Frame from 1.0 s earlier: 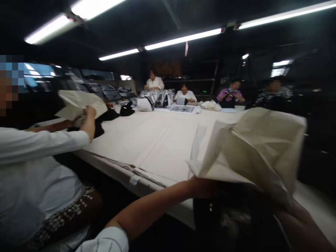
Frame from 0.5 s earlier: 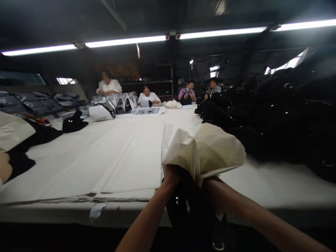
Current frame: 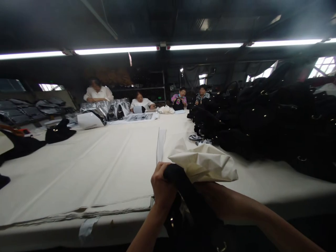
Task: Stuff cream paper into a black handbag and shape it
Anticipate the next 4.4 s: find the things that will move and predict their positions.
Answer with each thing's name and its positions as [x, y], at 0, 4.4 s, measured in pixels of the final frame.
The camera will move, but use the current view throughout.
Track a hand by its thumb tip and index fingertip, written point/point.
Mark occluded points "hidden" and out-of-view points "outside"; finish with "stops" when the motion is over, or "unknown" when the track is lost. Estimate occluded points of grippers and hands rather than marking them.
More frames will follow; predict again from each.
black handbag with gold rings: [194, 217] [183, 218]
crumpled cream paper: [205, 163] [195, 195]
left hand: [173, 172]/[175, 171] [168, 193]/[175, 191]
right hand: [196, 199]/[188, 198] [190, 208]/[183, 211]

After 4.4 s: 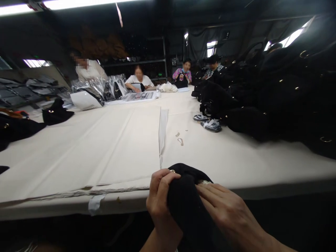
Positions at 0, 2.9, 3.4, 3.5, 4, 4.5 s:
black handbag with gold rings: [192, 209] hidden hidden hidden [196, 173] [198, 167]
crumpled cream paper: [205, 183] hidden hidden hidden [180, 166] hidden

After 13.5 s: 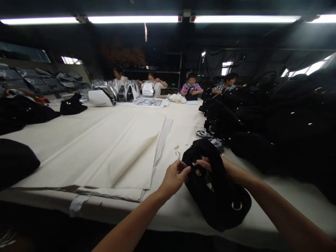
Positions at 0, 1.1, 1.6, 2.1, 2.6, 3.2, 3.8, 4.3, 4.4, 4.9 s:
black handbag with gold rings: [215, 188] [209, 190] [202, 187] [195, 187] [200, 194] [208, 194] [204, 194] [204, 189] [204, 189] [211, 176]
crumpled cream paper: hidden [202, 172] [190, 175] [189, 176] [198, 187] hidden hidden hidden hidden hidden
left hand: [192, 165]/[186, 169] [191, 178]/[188, 172] [189, 164]/[183, 161] unknown
right hand: [197, 160]/[201, 169] [210, 154]/[216, 167] [198, 161]/[207, 164] [192, 169]/[198, 171] [201, 174]/[208, 180] [208, 168]/[210, 175] [204, 167]/[209, 175] [238, 186]/[222, 175] [229, 210]/[231, 182] [233, 185]/[229, 177]

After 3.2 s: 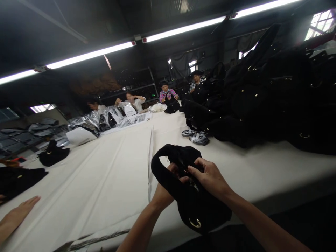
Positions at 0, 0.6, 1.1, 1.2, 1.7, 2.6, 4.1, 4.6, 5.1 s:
black handbag with gold rings: [194, 190] [192, 191] [193, 187] [193, 186] [197, 172] [201, 164] [180, 171] [176, 171] [175, 175]
left hand: [189, 177]/[185, 170] [188, 176]/[178, 175] [164, 161]/[163, 157] [164, 155]/[164, 152] [169, 150]/[174, 154] [164, 155]/[176, 159] unknown
right hand: [188, 166]/[193, 172] [184, 166]/[191, 172] [217, 172]/[206, 166] [214, 197]/[214, 169] [215, 171]/[212, 166] [222, 168]/[220, 150] [171, 177]/[177, 174] [172, 172]/[181, 174] [180, 175]/[187, 169]

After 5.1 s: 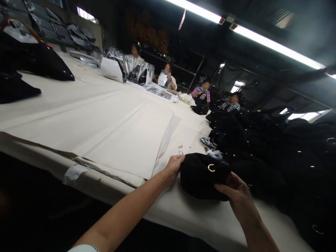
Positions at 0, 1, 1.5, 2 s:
black handbag with gold rings: [206, 176] [207, 163] [207, 162] [216, 163]
right hand: [214, 182]/[220, 180] [217, 154]/[222, 148] [217, 152]/[221, 148] [226, 152]/[231, 149]

